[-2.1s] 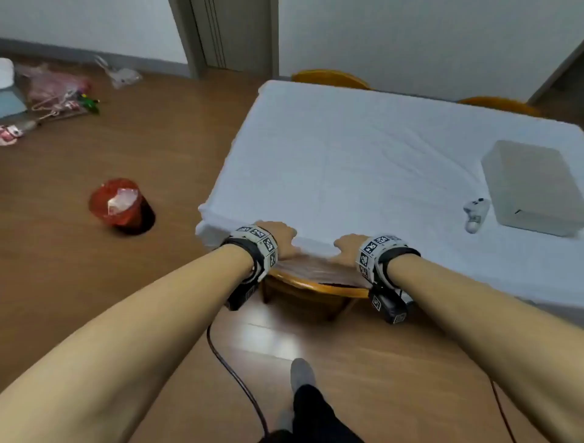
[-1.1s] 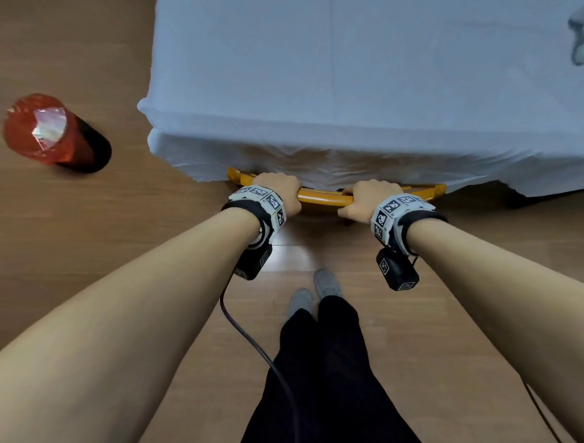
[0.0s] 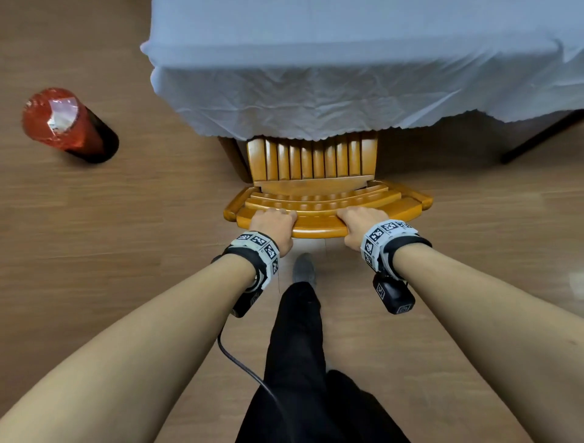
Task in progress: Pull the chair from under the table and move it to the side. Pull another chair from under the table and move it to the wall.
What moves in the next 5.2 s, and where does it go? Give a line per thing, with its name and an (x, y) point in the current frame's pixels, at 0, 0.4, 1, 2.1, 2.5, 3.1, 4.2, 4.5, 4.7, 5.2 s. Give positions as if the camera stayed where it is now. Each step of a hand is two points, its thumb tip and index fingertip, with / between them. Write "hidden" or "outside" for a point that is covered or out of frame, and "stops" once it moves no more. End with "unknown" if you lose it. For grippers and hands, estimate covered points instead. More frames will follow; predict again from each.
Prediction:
yellow wooden slatted chair: (319, 185) (320, 221) (327, 267) (331, 322) (330, 295) (332, 267) (332, 267) (332, 267) (332, 267) hidden
left hand: (286, 233)/(291, 218) (289, 319)/(294, 302) (294, 419)/(295, 400) outside outside outside outside outside outside outside
right hand: (349, 234)/(342, 225) (359, 322)/(352, 310) (370, 424)/(359, 405) outside outside outside outside outside outside outside

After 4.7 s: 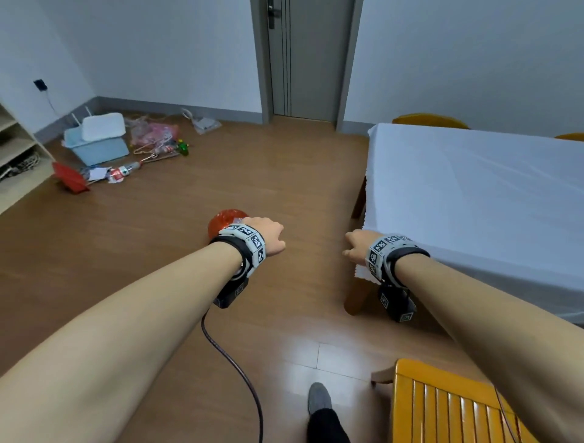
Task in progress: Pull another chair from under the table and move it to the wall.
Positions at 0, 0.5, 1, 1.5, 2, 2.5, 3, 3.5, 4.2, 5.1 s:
yellow wooden slatted chair: (430, 121) (430, 121) (430, 121) (430, 121) (430, 121) (430, 121) (430, 121) (435, 121) (427, 127) (420, 112)
left hand: (281, 240)/(275, 233) (299, 171)/(294, 170) (310, 118)/(308, 120) (346, 88)/(346, 91) (380, 72)/(382, 76) (415, 78)/(417, 83) (432, 91)/(437, 98) (438, 114)/(444, 119) (437, 125)/(437, 130) (415, 109)/(415, 113)
right hand: (346, 250)/(355, 247) (346, 183)/(349, 179) (346, 128)/(351, 129) (377, 105)/(381, 108) (400, 92)/(405, 95) (419, 93)/(424, 100) (422, 107)/(423, 117) (422, 114)/(425, 124) (416, 119)/(420, 125) (398, 109)/(404, 112)

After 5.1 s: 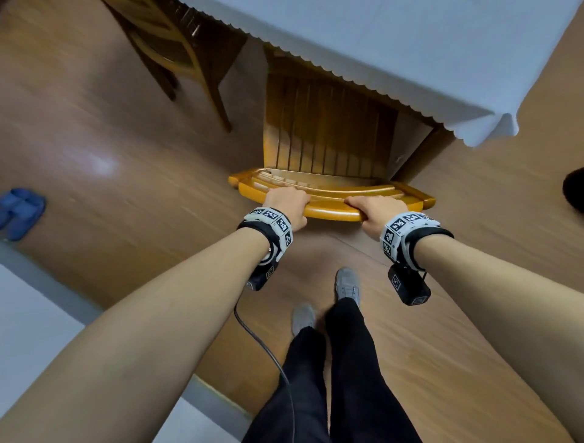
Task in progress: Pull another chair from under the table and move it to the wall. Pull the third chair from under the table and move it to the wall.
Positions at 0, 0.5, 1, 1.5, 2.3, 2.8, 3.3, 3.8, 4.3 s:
yellow wooden slatted chair: (328, 155) (329, 188) (360, 242) (401, 323) (510, 412) (532, 427) (526, 424) (395, 270) (395, 270)
left hand: (301, 211)/(305, 204) (309, 261)/(311, 246) (364, 321)/(359, 304) (431, 414)/(424, 375) outside outside outside outside outside
right hand: (363, 218)/(345, 205) (375, 260)/(351, 241) (430, 299)/(400, 289) (500, 360)/(458, 353) outside/(582, 429) outside outside outside outside

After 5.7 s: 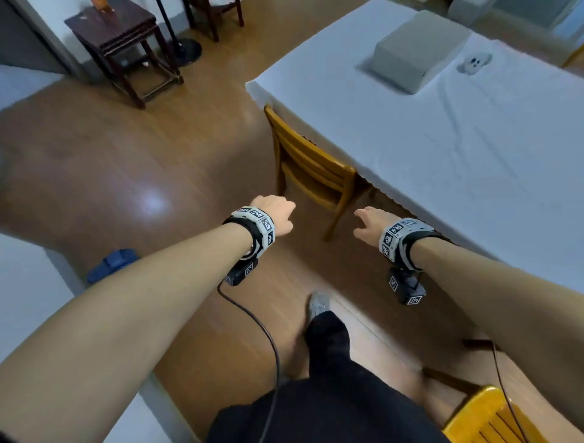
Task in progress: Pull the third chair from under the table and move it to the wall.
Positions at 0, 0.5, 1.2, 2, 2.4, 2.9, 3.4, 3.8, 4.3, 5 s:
yellow wooden slatted chair: (315, 169) (315, 169) (326, 192) (307, 206) (300, 216) (269, 228) (219, 223) (185, 205) (165, 184) (163, 172)
left hand: (289, 217)/(286, 212) (292, 143)/(295, 138) (283, 135)/(287, 137) (220, 181)/(224, 180) (201, 181)/(212, 181) (172, 155)/(179, 157) (136, 127)/(143, 135) (126, 103)/(130, 110) (107, 80)/(111, 86) (92, 71)/(96, 74)
right hand: (355, 228)/(356, 214) (331, 161)/(334, 156) (315, 156)/(316, 158) (239, 211)/(244, 212) (207, 206)/(215, 209) (150, 182)/(152, 185) (98, 146)/(104, 151) (84, 112)/(87, 117) (67, 89)/(70, 92) (55, 83)/(58, 84)

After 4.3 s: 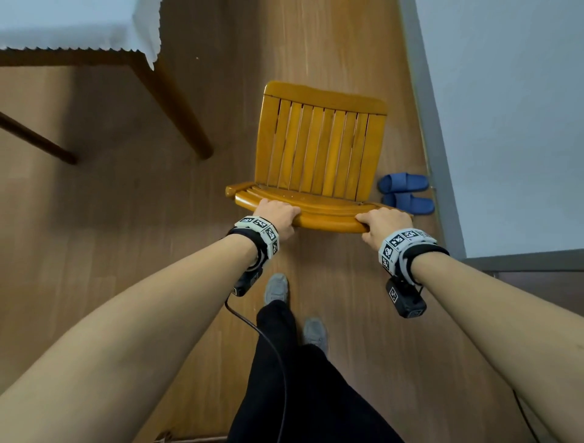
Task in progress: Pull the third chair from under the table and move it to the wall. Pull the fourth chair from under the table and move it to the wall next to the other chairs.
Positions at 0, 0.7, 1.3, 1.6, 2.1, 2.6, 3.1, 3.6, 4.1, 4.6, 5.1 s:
yellow wooden slatted chair: (318, 166) (314, 186) (313, 174) (312, 176) (307, 147) (308, 108) (315, 86) (362, 73) (395, 66) (397, 74) (407, 71)
left hand: (295, 222)/(296, 217) (305, 248)/(303, 245) (296, 225)/(305, 208) (260, 216)/(270, 213) (258, 134)/(265, 135) (254, 30)/(260, 36) outside outside outside outside outside
right hand: (362, 230)/(359, 228) (374, 247)/(370, 248) (367, 226)/(365, 224) (364, 222)/(355, 220) (353, 152)/(361, 153) (342, 61)/(353, 71) (322, 35)/(332, 43) (363, 12)/(371, 21) outside outside outside

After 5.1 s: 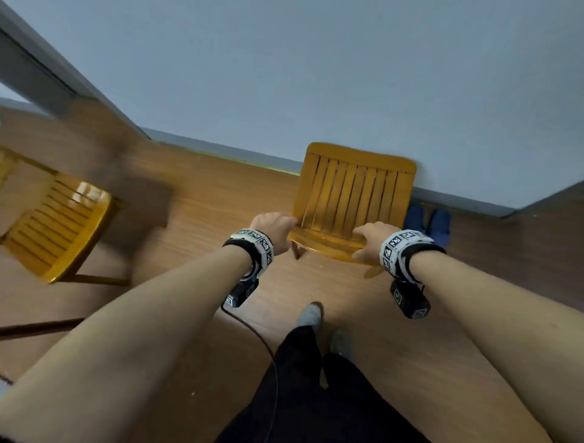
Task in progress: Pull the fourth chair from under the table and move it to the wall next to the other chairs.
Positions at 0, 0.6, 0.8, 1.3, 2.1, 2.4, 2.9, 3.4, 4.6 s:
left hand: (288, 238)/(294, 226) (79, 200)/(60, 179) (6, 178)/outside outside outside outside outside outside outside
right hand: (352, 255)/(355, 228) (164, 149)/(155, 134) (97, 121)/(85, 105) outside outside outside outside outside outside

